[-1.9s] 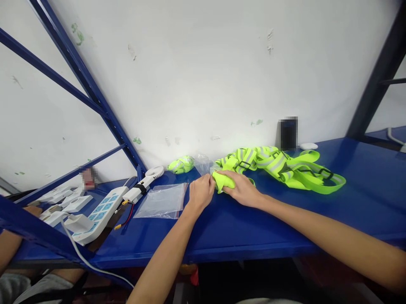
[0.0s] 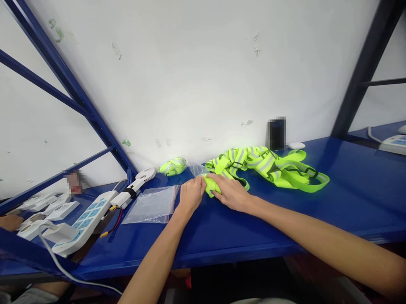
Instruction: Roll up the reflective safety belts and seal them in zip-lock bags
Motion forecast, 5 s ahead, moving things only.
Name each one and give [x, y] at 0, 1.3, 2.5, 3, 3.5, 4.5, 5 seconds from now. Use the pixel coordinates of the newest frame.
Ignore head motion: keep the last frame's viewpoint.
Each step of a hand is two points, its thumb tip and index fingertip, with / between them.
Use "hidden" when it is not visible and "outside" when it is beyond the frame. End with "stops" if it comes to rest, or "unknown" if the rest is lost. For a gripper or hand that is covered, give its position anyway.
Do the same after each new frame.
rolled neon reflective belt: [213, 185] [214, 181] [216, 179] [217, 179] [215, 178] stops
clear zip-lock bag: [198, 170] [196, 167] [198, 162] [197, 162] [195, 162] [198, 157] [199, 160]
left hand: [201, 180]/[200, 185] [208, 184]/[206, 185] [204, 180]/[201, 185] [207, 184]/[205, 190] [209, 182]/[205, 195] [206, 181]/[204, 188] [209, 185]/[206, 187]
right hand: [215, 191]/[205, 177] [214, 188]/[210, 172] [215, 172]/[215, 167] [215, 172]/[217, 168] [215, 173]/[216, 166] [212, 175]/[218, 165] [213, 180]/[218, 169]

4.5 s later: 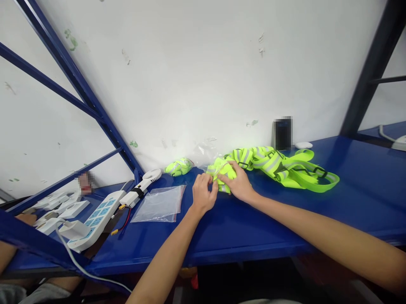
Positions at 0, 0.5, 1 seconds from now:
left hand: [213, 180]/[211, 187] [216, 184]/[212, 187] [218, 187]/[216, 192]

